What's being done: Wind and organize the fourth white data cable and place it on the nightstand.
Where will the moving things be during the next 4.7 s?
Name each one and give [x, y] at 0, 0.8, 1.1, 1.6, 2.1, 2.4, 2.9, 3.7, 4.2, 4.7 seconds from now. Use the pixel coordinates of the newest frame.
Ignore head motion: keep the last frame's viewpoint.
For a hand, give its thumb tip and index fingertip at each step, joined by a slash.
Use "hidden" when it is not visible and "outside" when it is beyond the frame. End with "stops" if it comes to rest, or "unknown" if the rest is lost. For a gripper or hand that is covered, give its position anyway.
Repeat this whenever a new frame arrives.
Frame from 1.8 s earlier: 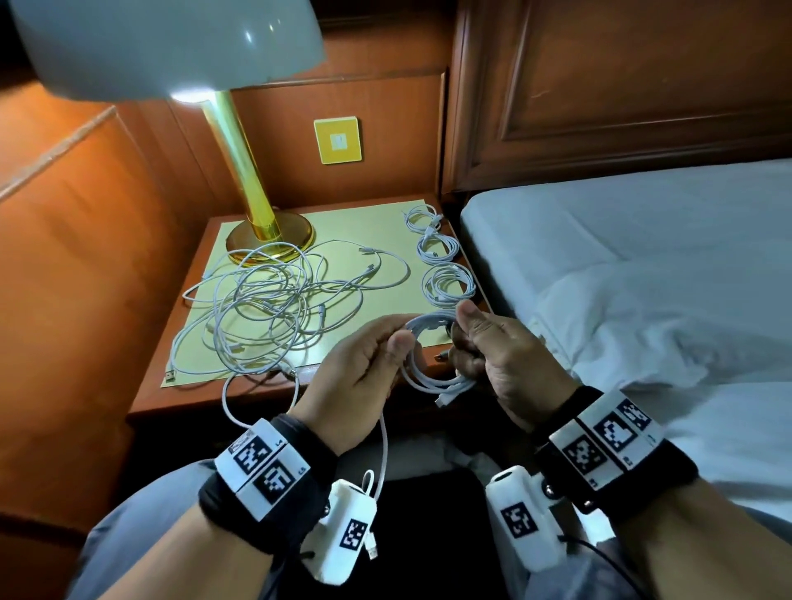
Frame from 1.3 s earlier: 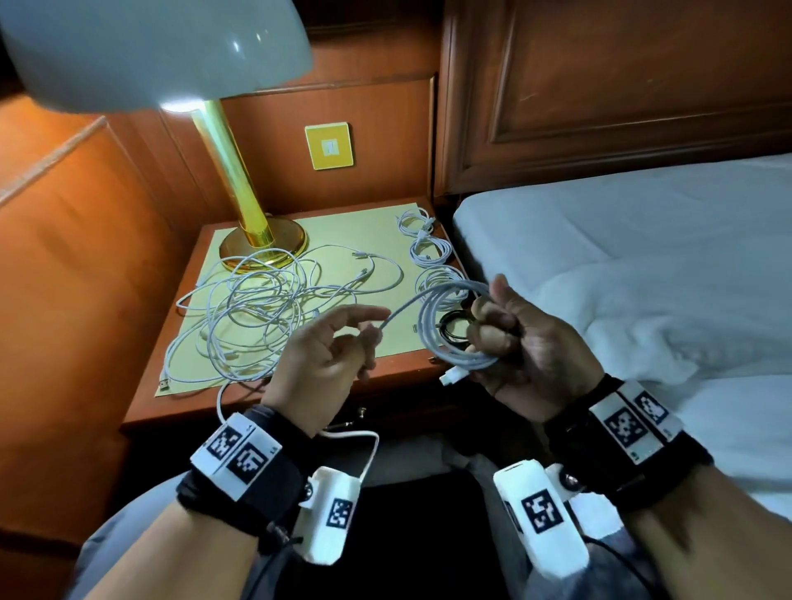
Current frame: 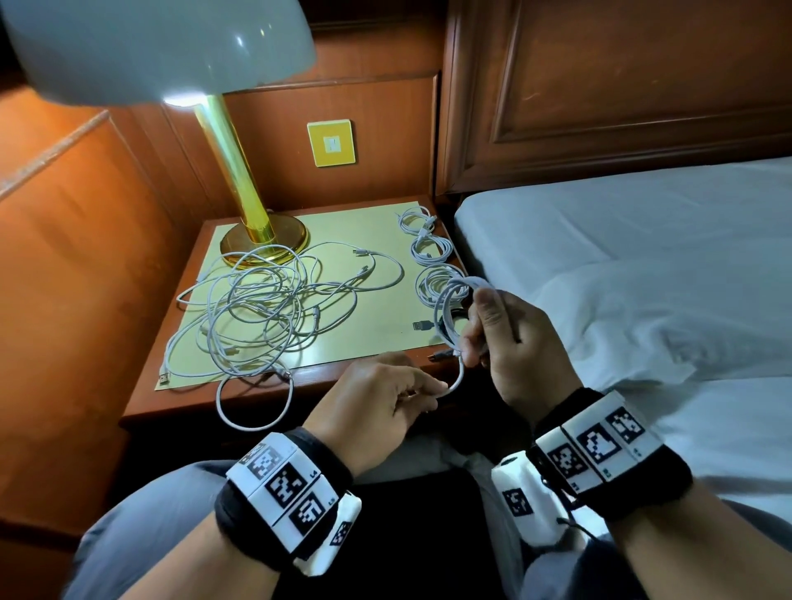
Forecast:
white data cable (coiled): [458, 315] [442, 396] [442, 366] [451, 338] [451, 331] [445, 330] [435, 333] [420, 327] [401, 316] [388, 286]
left hand: [432, 399]/[447, 385] [396, 339]/[393, 341] [384, 338]/[404, 319] [388, 339]/[390, 335] [400, 366]/[396, 361] [398, 352]/[401, 347] [423, 346]/[423, 351] [403, 331]/[402, 329] [371, 304]/[383, 308] [357, 282]/[366, 281]
right hand: [481, 288]/[475, 338] [432, 329]/[473, 376] [462, 305]/[487, 352] [490, 284]/[510, 330] [493, 279]/[498, 319] [490, 280]/[490, 321] [474, 282]/[488, 334] [464, 298]/[447, 350] [435, 300]/[410, 336] [415, 340]/[423, 380]

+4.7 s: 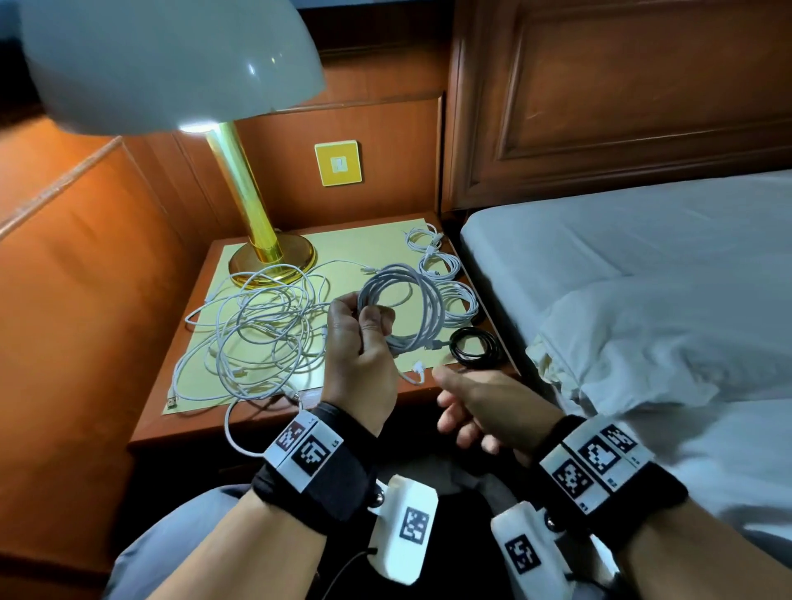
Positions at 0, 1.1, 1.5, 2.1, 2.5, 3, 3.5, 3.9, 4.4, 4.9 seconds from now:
white data cable (coiled): [401, 309] [428, 346] [430, 342] [440, 349] [445, 359] [438, 350] [443, 347] [435, 344] [440, 344] [444, 338]
left hand: [370, 306]/[378, 305] [398, 336]/[395, 318] [399, 329]/[397, 313] [413, 330]/[410, 316] [433, 336]/[435, 321] [424, 329]/[420, 312] [428, 321]/[425, 309] [415, 315]/[413, 306] [413, 311]/[417, 317] [437, 307]/[413, 313]
right hand: [429, 362]/[437, 403] [436, 344]/[445, 328] [443, 338]/[444, 306] [485, 322]/[478, 331] [466, 334]/[452, 344] [453, 345]/[453, 333] [474, 318]/[475, 320] [455, 326]/[450, 328] [457, 336]/[438, 336] [451, 344]/[480, 318]

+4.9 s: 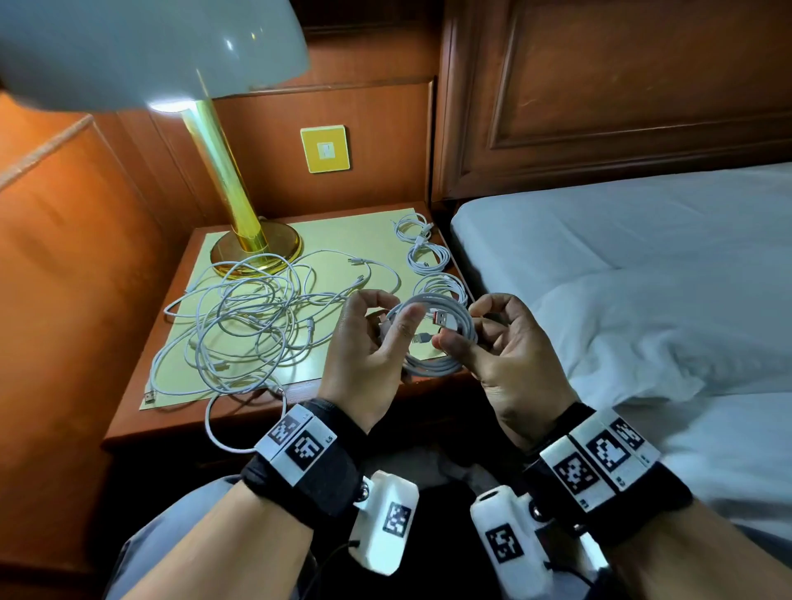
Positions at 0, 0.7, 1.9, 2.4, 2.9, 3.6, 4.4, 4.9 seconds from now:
white data cable (coiled): [431, 333] [435, 330] [422, 349] [415, 345] [422, 330] [431, 321] [420, 338] [418, 336]
left hand: [424, 301]/[399, 306] [413, 320]/[422, 310] [405, 326]/[401, 331] [394, 312]/[391, 303] [417, 328]/[412, 320] [400, 321]/[416, 326] [394, 326]/[398, 340] [388, 317]/[407, 321]
right hand: [439, 339]/[468, 312] [451, 321]/[448, 313] [443, 326]/[443, 339] [440, 319]/[417, 335] [442, 317]/[438, 330] [426, 329]/[450, 299] [429, 361]/[435, 335] [430, 377]/[421, 351]

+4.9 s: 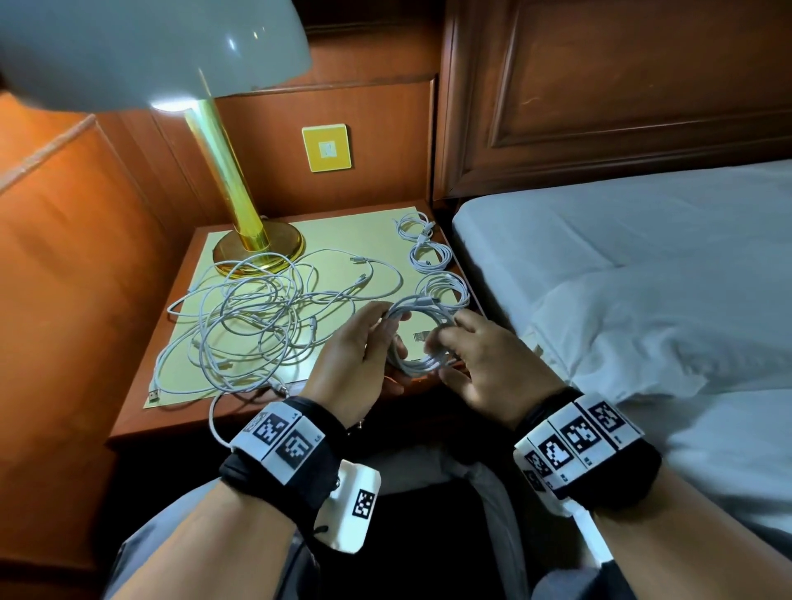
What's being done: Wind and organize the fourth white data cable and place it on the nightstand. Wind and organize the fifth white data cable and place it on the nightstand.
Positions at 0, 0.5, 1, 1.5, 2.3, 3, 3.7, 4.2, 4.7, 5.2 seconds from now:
white data cable (coiled): [421, 334] [424, 326] [438, 300] [432, 308] [417, 314] [422, 322] [405, 306] [372, 348] [349, 344] [349, 344]
left hand: [391, 315]/[410, 318] [410, 348]/[412, 299] [388, 330]/[386, 330] [406, 325]/[403, 327] [414, 326]/[410, 306] [398, 327]/[396, 314] [348, 328]/[344, 325] [335, 343]/[327, 342] [297, 334]/[291, 337] [216, 366]/[197, 371]
right hand: [433, 374]/[424, 349] [430, 357]/[420, 341] [444, 328]/[437, 315] [428, 340]/[430, 326] [431, 323]/[433, 316] [440, 324]/[456, 300] [423, 297]/[426, 281] [391, 337]/[383, 324] [356, 315]/[368, 308] [278, 371]/[304, 367]

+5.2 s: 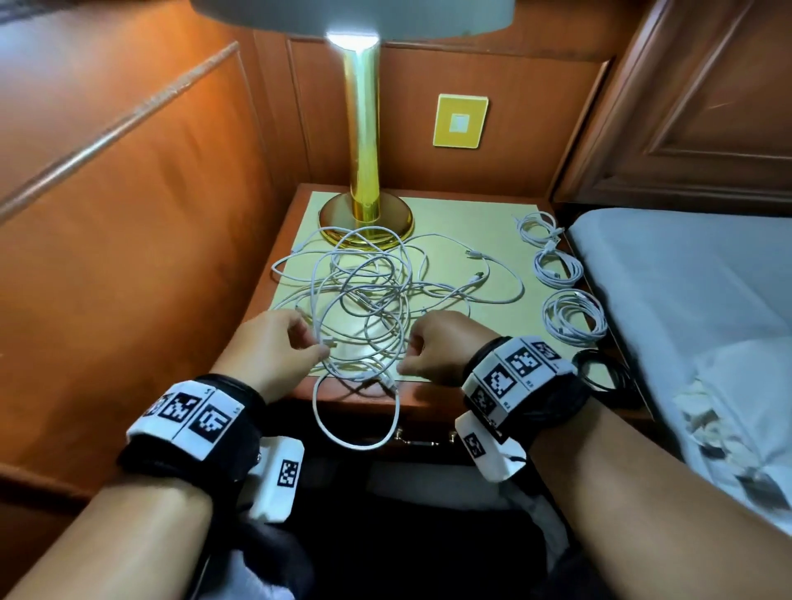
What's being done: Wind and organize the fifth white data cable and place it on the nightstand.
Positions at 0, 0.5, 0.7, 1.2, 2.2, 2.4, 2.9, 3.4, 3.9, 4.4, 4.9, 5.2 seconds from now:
white data cable (loose): [360, 332] [348, 339] [359, 324] [367, 300] [412, 213] [399, 227] [392, 231] [465, 198] [512, 199] [362, 278] [408, 218] [424, 204]
left hand: [331, 347]/[313, 349] [302, 340]/[295, 337] [305, 329]/[297, 326] [323, 296]/[322, 314] [345, 316]/[345, 316] [353, 309]/[353, 312] [363, 307]/[362, 308] [317, 317]/[328, 308] [337, 307]/[345, 310] [312, 244]/[329, 239] [365, 312]/[357, 289] [344, 298]/[323, 268]
right hand: [396, 369]/[423, 370] [380, 372]/[386, 372] [398, 322]/[410, 341] [385, 262]/[384, 268] [466, 194]/[462, 213] [380, 257]/[390, 269] [363, 270]/[368, 287] [461, 192]/[450, 220] [526, 157]/[513, 197] [347, 334]/[350, 306] [404, 228]/[397, 261] [415, 213]/[411, 249]

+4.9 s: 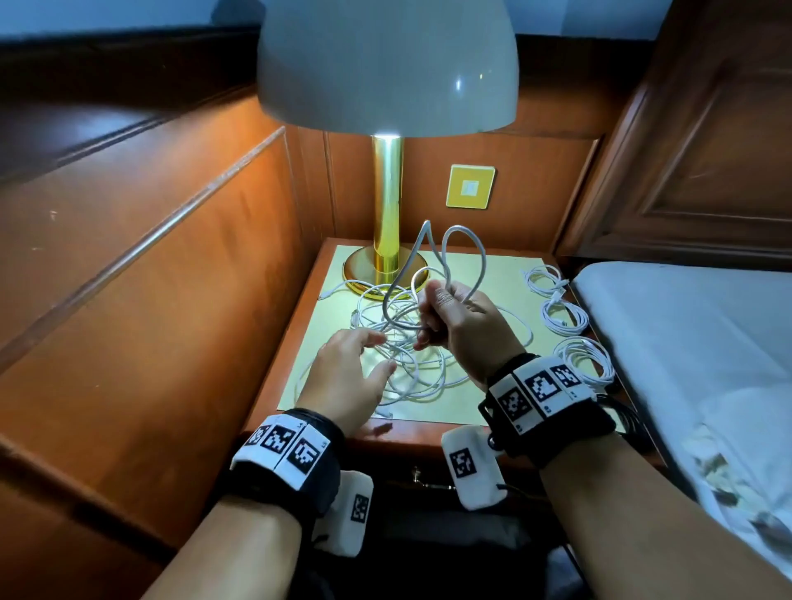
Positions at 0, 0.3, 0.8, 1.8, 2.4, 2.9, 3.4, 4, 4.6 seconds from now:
white data cable (loose): [433, 275] [447, 263] [473, 255] [468, 278] [505, 258] [433, 323] [387, 309] [447, 249] [478, 237]
left hand: [392, 356]/[384, 334] [373, 342]/[354, 315] [380, 338]/[384, 328] [374, 332]/[367, 320] [348, 319]/[350, 329] [370, 308]/[369, 331] [337, 300]/[356, 307] [384, 347]/[398, 369] [345, 322]/[323, 282]
right hand: [429, 282]/[423, 311] [439, 271]/[437, 301] [459, 255]/[459, 288] [446, 283]/[420, 289] [472, 266]/[445, 254] [433, 307]/[417, 316] [401, 308]/[392, 330] [441, 262]/[421, 280] [460, 249]/[426, 255]

